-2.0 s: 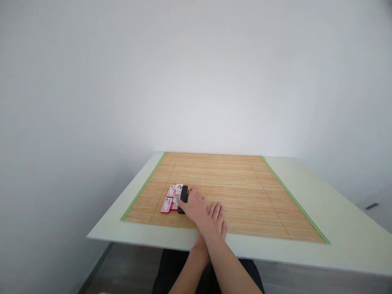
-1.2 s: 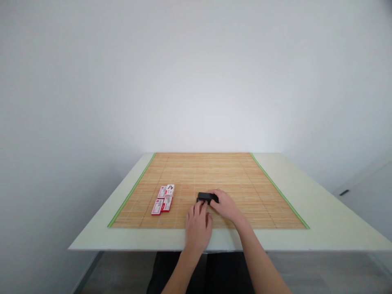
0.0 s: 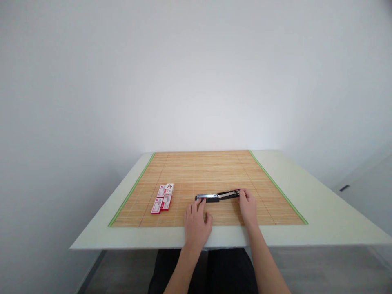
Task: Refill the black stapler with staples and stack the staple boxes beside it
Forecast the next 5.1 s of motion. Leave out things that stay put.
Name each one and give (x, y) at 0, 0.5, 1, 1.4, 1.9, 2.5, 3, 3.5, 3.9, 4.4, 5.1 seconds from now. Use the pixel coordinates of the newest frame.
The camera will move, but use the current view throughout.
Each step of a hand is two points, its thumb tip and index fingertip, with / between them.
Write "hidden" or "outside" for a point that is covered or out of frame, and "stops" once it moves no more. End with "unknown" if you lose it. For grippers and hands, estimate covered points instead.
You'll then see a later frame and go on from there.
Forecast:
red and white staple box: (166, 203) (166, 201) (212, 216) (216, 216) (216, 214) (211, 214) (207, 214) (215, 213) (219, 213) (212, 213) (211, 213)
silver strip of staples: hidden hidden hidden hidden hidden hidden hidden (222, 210) hidden hidden (203, 201)
left hand: (207, 213)/(207, 200) (172, 206)/(169, 196) (208, 224)/(214, 211) (212, 224)/(212, 205) (209, 220)/(207, 212) (207, 220)/(207, 212) (206, 220)/(207, 212) (206, 220)/(206, 212) (207, 221)/(208, 208) (208, 219)/(209, 209) (203, 206)/(201, 200)
right hand: (242, 190)/(237, 190) (249, 192)/(244, 188) (223, 212)/(220, 218) (234, 206)/(228, 213) (221, 219)/(218, 212) (214, 214)/(211, 216) (213, 212)/(211, 215) (222, 211)/(222, 212) (225, 218)/(224, 205) (212, 216)/(211, 204) (207, 202)/(206, 201)

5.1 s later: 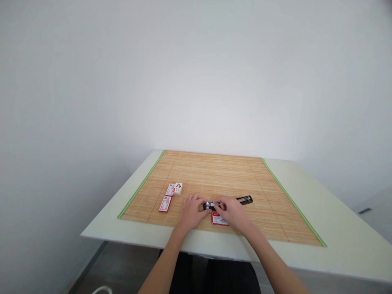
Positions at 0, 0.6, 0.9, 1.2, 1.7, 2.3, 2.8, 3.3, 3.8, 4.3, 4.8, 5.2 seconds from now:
black stapler: (224, 205) (223, 205) (225, 204) (224, 205) (227, 204) (211, 203) (226, 202) (227, 204) (222, 208) stops
red and white staple box: (220, 220) (220, 220) (220, 220) (220, 220) (220, 220) (220, 220) (220, 220) (208, 212) (216, 214) (221, 221) stops
red and white staple box: (170, 189) (170, 189) (170, 189) (170, 189) (170, 189) (170, 189) (170, 189) (170, 189) (170, 189) (170, 189) (170, 188) (210, 207)
left hand: (212, 210)/(209, 204) (211, 211)/(209, 203) (211, 211)/(209, 204) (212, 211)/(208, 204) (212, 211)/(209, 204) (211, 211)/(207, 206) (210, 208)/(210, 201) (212, 218)/(211, 202) (217, 225)/(215, 211) (200, 206)/(200, 202) (175, 190)/(169, 184) (213, 215)/(210, 200)
right hand: (216, 207)/(215, 205) (213, 205)/(212, 204) (218, 204)/(217, 204) (216, 206)/(214, 209) (248, 201)/(245, 197) (212, 207)/(209, 204) (228, 204)/(227, 202) (228, 206)/(227, 205) (225, 214)/(222, 213) (230, 210)/(225, 209) stops

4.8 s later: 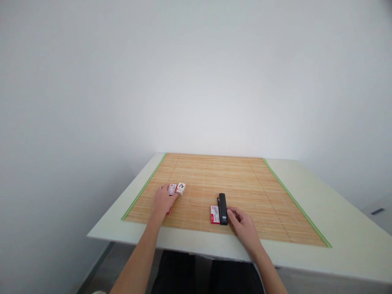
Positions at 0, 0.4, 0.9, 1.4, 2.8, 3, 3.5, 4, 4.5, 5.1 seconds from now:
red and white staple box: (215, 215) (215, 215) (215, 215) (215, 215) (215, 215) (215, 215) (215, 215) (215, 215) (215, 215) (219, 222)
red and white staple box: (171, 189) (210, 208) (216, 213) (217, 219) stops
red and white staple box: (168, 208) (168, 208) (168, 208) (168, 208) (217, 211) stops
small white printed staple box: (181, 188) (181, 188) (181, 188) (181, 188) (181, 188) (181, 188) (183, 188) (210, 196) (214, 198) (215, 198)
left hand: (176, 192)/(171, 186) (213, 216)/(211, 201) (218, 229)/(216, 204) (217, 231)/(213, 201) (221, 224)/(219, 205) (222, 221)/(217, 201) (182, 185)/(182, 183) (210, 192)/(209, 193) (214, 195)/(213, 195) (211, 199)/(212, 200)
right hand: (230, 211)/(226, 211) (229, 212)/(226, 210) (228, 212)/(226, 210) (229, 212)/(227, 208) (226, 214)/(225, 209) (227, 214)/(225, 208) (230, 211)/(228, 207) (230, 213)/(228, 208) (223, 227)/(226, 207) (221, 226)/(225, 209)

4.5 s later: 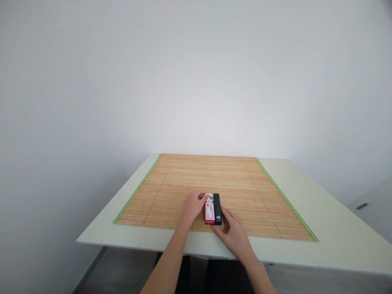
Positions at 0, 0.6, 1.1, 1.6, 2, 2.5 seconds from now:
black stapler: (217, 209) (217, 209) (220, 209) (255, 205) (266, 203) (266, 204)
red and white staple box: (210, 223) (209, 223) (213, 223) (250, 219) (262, 217) (262, 217)
red and white staple box: (210, 220) (209, 220) (214, 220) (252, 216) (263, 214) (263, 213)
red and white staple box: (210, 212) (209, 212) (213, 212) (248, 208) (260, 207) (260, 206)
small white printed staple box: (209, 198) (209, 198) (211, 198) (243, 196) (254, 194) (254, 194)
left hand: (208, 195)/(208, 195) (205, 199)/(207, 200) (209, 206)/(213, 203) unknown
right hand: (217, 226)/(220, 206) (215, 225)/(219, 208) (219, 225)/(220, 209) (255, 220)/(252, 207) (269, 219)/(267, 205) (269, 220)/(269, 205)

